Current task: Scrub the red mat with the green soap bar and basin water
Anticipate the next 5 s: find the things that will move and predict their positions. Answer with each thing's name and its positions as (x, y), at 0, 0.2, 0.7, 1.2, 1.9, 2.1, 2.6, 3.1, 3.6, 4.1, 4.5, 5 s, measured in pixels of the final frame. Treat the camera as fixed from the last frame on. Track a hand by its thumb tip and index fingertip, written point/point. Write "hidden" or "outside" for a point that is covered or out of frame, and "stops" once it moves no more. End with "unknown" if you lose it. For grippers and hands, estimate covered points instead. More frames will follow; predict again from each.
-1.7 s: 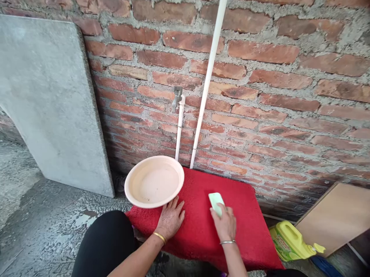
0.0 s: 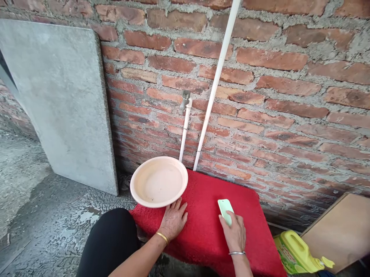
pale green soap bar: (227, 212) (239, 213) (202, 198) (198, 196) (195, 193) (226, 197) (194, 192) (211, 187) (229, 192) (232, 201) (236, 198) (204, 180)
right hand: (224, 215)/(227, 212) (232, 214)/(238, 213) (199, 204)/(201, 199) (194, 200)/(197, 196) (192, 198)/(194, 194) (222, 200)/(227, 198) (191, 196)/(193, 192) (207, 190)/(212, 189) (225, 194)/(230, 193) (227, 204)/(231, 201) (230, 198)/(236, 199) (201, 184)/(204, 182)

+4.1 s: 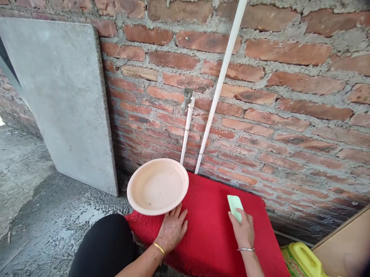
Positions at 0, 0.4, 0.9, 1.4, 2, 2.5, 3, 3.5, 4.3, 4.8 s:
pale green soap bar: (236, 208) (240, 205) (206, 184) (256, 215) (205, 200) (249, 221) (256, 225) (263, 225) (242, 216) (243, 220)
right hand: (231, 212)/(234, 208) (234, 205)/(239, 205) (203, 188)/(206, 186) (250, 213)/(254, 216) (202, 207)/(204, 202) (244, 225)/(248, 224) (251, 227)/(254, 226) (257, 227)/(261, 227) (240, 221)/(242, 218) (240, 225)/(242, 222)

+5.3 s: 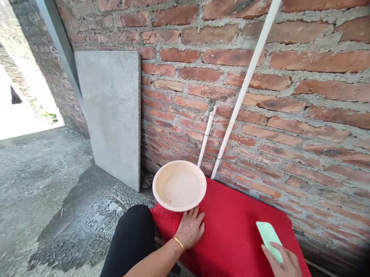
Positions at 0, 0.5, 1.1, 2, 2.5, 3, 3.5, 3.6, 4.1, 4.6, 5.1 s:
pale green soap bar: (268, 240) (272, 246) (274, 250) (290, 254) (282, 245) (274, 238) (266, 234) (273, 236) (263, 231) (262, 233) (276, 239)

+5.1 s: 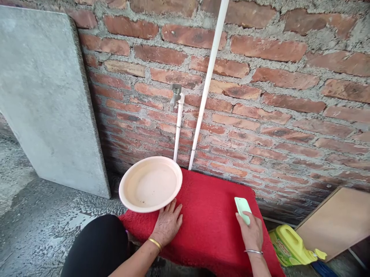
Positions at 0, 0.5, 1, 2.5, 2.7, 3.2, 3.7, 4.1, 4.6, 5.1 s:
pale green soap bar: (243, 210) (237, 210) (219, 210) (220, 212) (207, 217) (215, 217) (215, 218) (211, 218) (206, 219) (202, 221)
right hand: (239, 213)/(242, 212) (231, 214)/(234, 212) (216, 217)/(218, 214) (215, 218)/(217, 216) (205, 225)/(207, 221) (211, 225)/(214, 221) (210, 226)/(214, 222) (207, 227)/(210, 222) (202, 229)/(205, 224) (199, 231)/(202, 226)

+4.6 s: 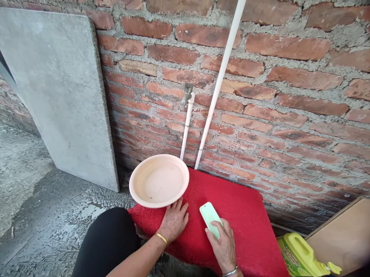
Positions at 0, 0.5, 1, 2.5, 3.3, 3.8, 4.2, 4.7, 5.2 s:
pale green soap bar: (211, 219) (207, 221) (207, 221) (210, 219) (213, 221) (216, 220) (226, 216) (222, 217) (210, 226)
right hand: (208, 229)/(210, 225) (204, 231)/(207, 226) (205, 231)/(207, 227) (207, 228)/(211, 225) (210, 229)/(213, 226) (212, 227)/(215, 224) (220, 222)/(224, 221) (219, 223)/(222, 221) (208, 234)/(211, 230)

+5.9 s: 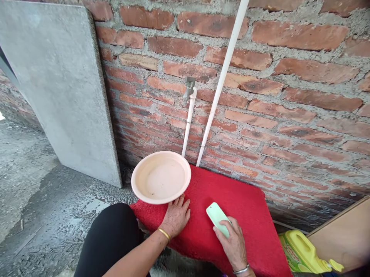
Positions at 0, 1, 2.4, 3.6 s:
pale green soap bar: (219, 219) (222, 216) (244, 217) (240, 218)
right hand: (215, 228)/(218, 224) (219, 223)/(223, 221) (238, 220)/(242, 220) (235, 222)/(239, 221)

